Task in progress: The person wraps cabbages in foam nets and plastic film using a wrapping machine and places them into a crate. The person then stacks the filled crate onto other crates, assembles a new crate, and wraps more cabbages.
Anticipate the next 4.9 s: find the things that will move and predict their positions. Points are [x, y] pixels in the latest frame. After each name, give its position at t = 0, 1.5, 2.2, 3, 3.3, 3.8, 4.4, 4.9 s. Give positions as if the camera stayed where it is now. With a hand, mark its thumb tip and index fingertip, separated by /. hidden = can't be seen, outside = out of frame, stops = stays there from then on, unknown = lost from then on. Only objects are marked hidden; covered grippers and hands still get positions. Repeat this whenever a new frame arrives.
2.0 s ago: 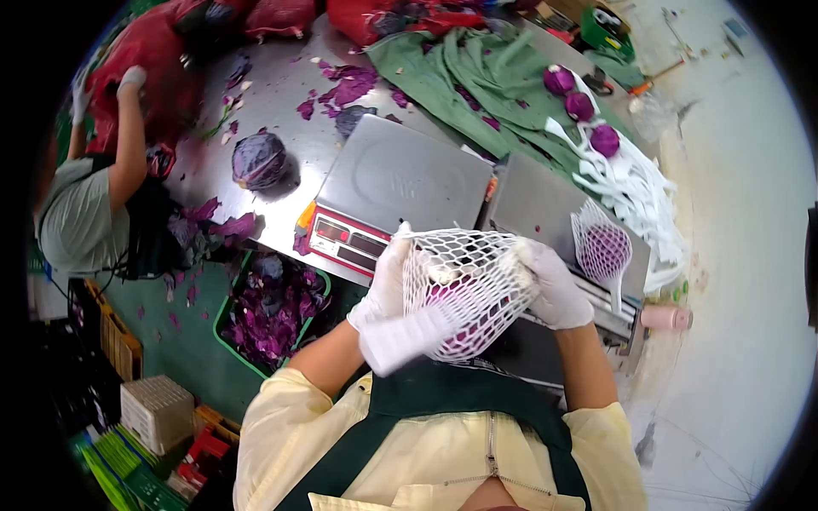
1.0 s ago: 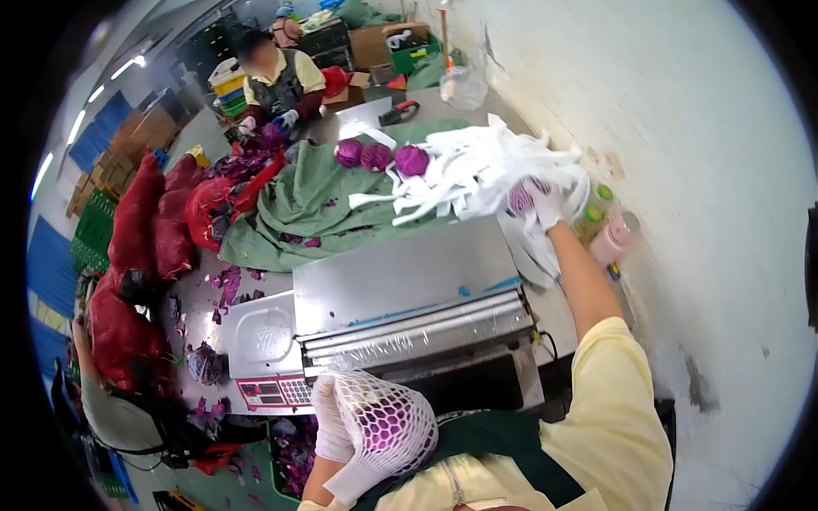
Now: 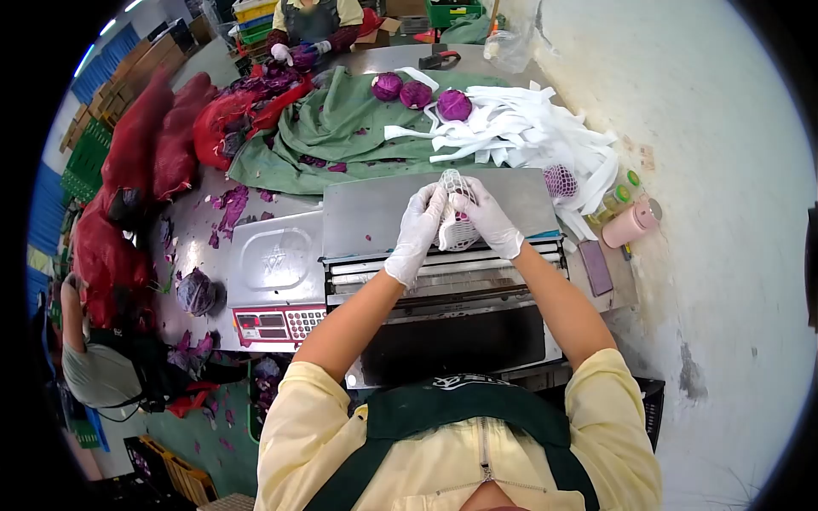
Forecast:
red cabbage in white foam net: [458, 222] [469, 246] [482, 353] [465, 406] [464, 437] [610, 460] [595, 471] [595, 471]
clear plastic film: hidden [445, 271] [438, 357] [472, 393] [486, 432] [624, 465] hidden hidden
left hand: [442, 190]/[446, 185] [457, 212]/[460, 221] [409, 367]/[415, 379] [478, 357]/[471, 358] [516, 409]/[509, 406] [629, 412]/[628, 412] [636, 446]/[636, 445] [619, 460]/[620, 458]
right hand: [452, 198]/[454, 177] [497, 255]/[475, 231] [531, 364]/[523, 367] [485, 373]/[479, 375] [474, 406]/[458, 391] [632, 471]/[633, 449] [614, 486]/[597, 482] [625, 490]/[610, 475]

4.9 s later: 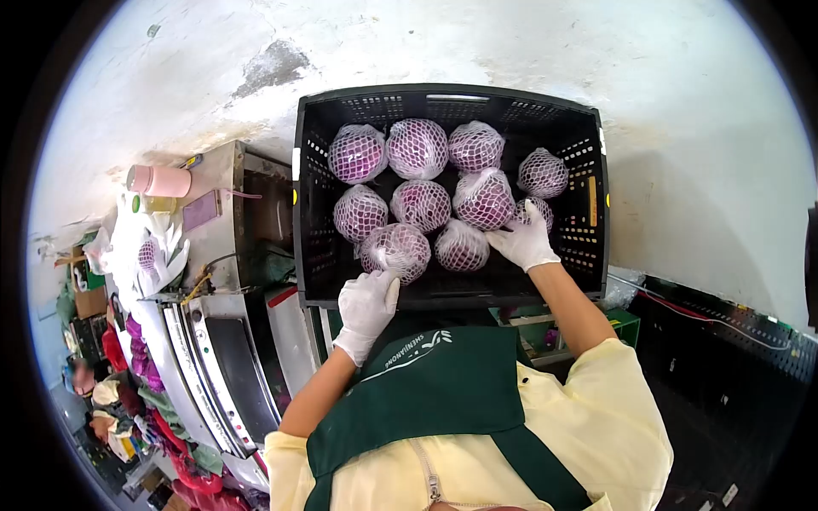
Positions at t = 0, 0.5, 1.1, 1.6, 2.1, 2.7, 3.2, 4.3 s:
red cabbage in white foam net: [461, 247] [461, 247] [521, 339] [469, 455] outside outside outside outside
black plastic crate: [450, 198] [445, 206] [463, 231] [385, 372] [391, 485] outside outside outside
left hand: [396, 281]/[393, 276] [287, 248]/[270, 231] [286, 426]/[286, 373] outside outside outside outside outside
right hand: [524, 195]/[491, 213] [591, 192]/[602, 178] [567, 246]/[563, 244] [465, 361]/[462, 353] outside outside outside outside

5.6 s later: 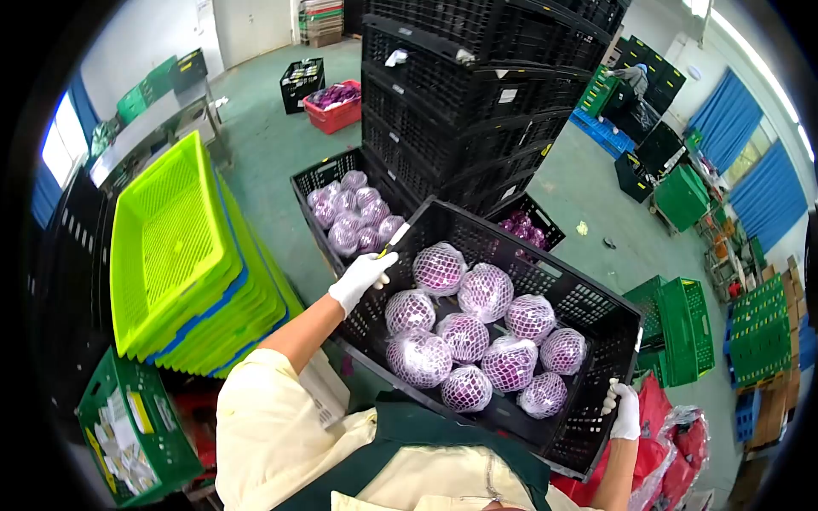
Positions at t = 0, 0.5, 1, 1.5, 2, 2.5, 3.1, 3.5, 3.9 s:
red cabbage in white foam net: [467, 390] [439, 329] [344, 252] [327, 194] [342, 191] stops
black plastic crate: [483, 339] [439, 304] [371, 262] [342, 220] [345, 214] [344, 216] [346, 209] [358, 195] [362, 203]
left hand: [397, 257]/[392, 268] [369, 198]/[362, 216] [316, 147]/[310, 161] [320, 109]/[312, 118] [338, 115]/[329, 122] [338, 114]/[329, 121] [344, 112]/[334, 118] [355, 109]/[343, 103] [433, 136]/[433, 126]
right hand: [616, 388]/[614, 385] [577, 299]/[576, 296] [451, 240]/[455, 239] [400, 209]/[405, 208] [406, 198]/[412, 198] [407, 199]/[413, 200] [414, 193]/[419, 196] [413, 194]/[414, 195] [421, 222]/[422, 225]

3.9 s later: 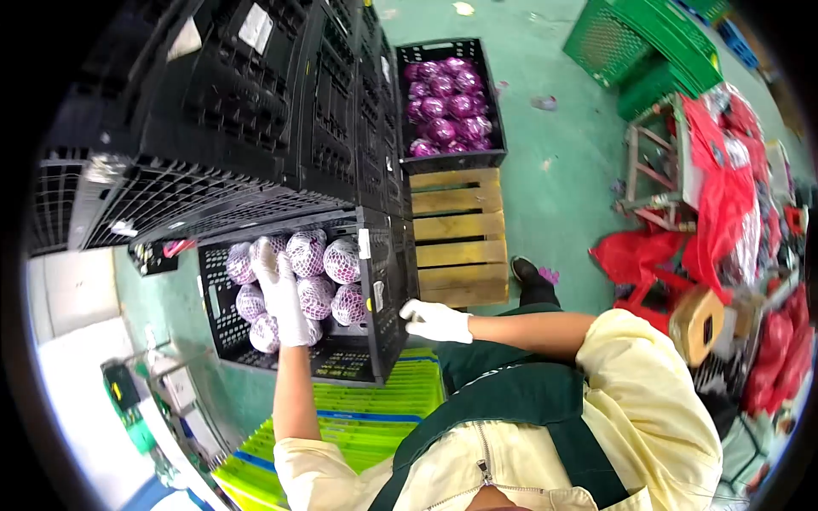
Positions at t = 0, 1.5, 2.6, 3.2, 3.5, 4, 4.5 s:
left hand: [283, 258]/[265, 244] [676, 469]/[667, 464] [670, 501]/[662, 502] outside outside outside outside
right hand: [411, 327]/[411, 315] [599, 308]/[597, 308] [609, 477]/[610, 474] outside outside outside outside

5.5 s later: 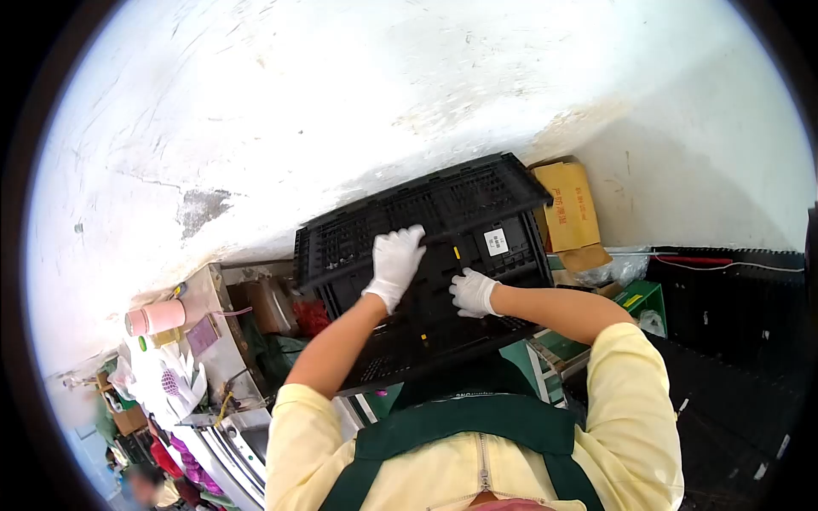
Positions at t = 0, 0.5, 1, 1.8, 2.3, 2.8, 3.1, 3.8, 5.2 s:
black folding plastic crate: [428, 271] [421, 252] [425, 263] [427, 262] [412, 253] stops
large red cabbage: hidden hidden hidden hidden outside outside outside [237, 500] outside
left hand: [423, 248]/[415, 232] [445, 312]/[436, 308] [351, 365]/[340, 340] [358, 392]/[340, 373] outside outside outside [227, 503]/[227, 510] outside
right hand: [464, 314]/[467, 302] [468, 302]/[467, 296] [559, 260]/[547, 241] [516, 288]/[495, 274] [396, 498]/[380, 496] [299, 470]/[299, 458] [291, 471]/[290, 460] [261, 456]/[258, 449] [224, 397]/[199, 381]

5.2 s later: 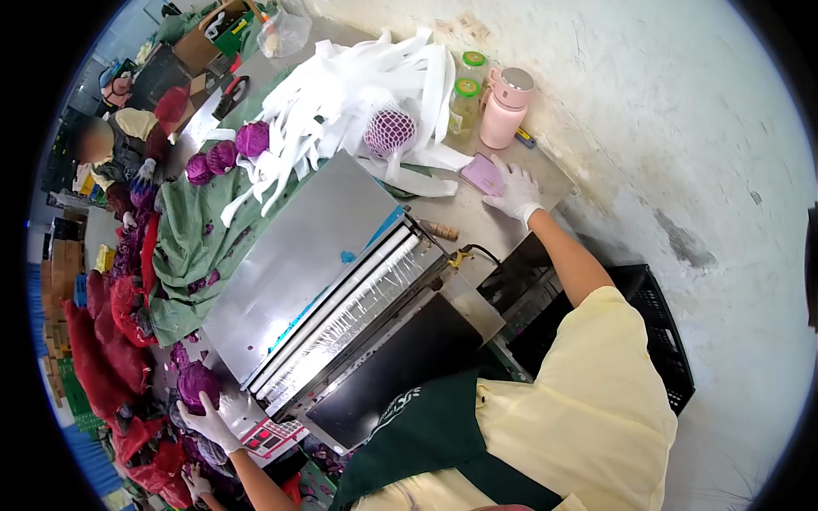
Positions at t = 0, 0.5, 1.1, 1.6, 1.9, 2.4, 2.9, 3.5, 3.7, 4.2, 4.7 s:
large red cabbage: [198, 386] [198, 368] [217, 402] [214, 418] [231, 431] [231, 431] [231, 431] [231, 431] [231, 431] [270, 502] [344, 510]
white foam net sleeve: hidden hidden hidden hidden [330, 96] [221, 436] outside [293, 504] [213, 432] [273, 505] [337, 508]
left hand: [199, 395]/[175, 400] [197, 366]/[173, 363] [221, 406]/[190, 411] [213, 429]/[183, 433] [222, 466]/[204, 465] [216, 476]/[186, 466] [281, 497]/[280, 492] [267, 503]/[267, 495] [219, 460]/[222, 459] [251, 490]/[258, 481] [278, 504]/[290, 490]
right hand: [488, 201]/[495, 158] [525, 184]/[529, 173] [516, 185]/[514, 182] [340, 127]/[338, 121] [316, 110]/[319, 105] [218, 431]/[221, 411] [299, 503]/[276, 491] [265, 482]/[263, 473] [214, 416]/[222, 406] [239, 487]/[246, 490] [331, 474]/[329, 472]

